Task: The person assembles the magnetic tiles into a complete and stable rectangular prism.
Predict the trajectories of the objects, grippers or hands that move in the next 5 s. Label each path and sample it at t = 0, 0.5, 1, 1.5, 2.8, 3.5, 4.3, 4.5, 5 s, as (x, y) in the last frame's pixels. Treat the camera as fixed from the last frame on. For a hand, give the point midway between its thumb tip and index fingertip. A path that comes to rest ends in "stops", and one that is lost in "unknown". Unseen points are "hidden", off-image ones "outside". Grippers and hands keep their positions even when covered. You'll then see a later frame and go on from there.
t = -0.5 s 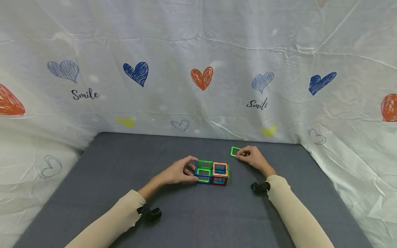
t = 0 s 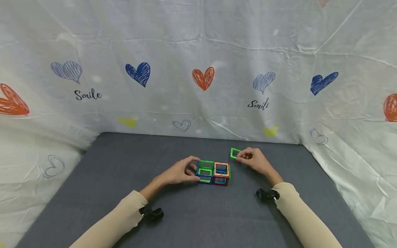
green square magnetic tile: (236, 154) (233, 156) (221, 158) (207, 163) (206, 167) stops
right hand: (236, 160) (233, 162) (221, 164) (206, 170) (219, 162) (227, 170) stops

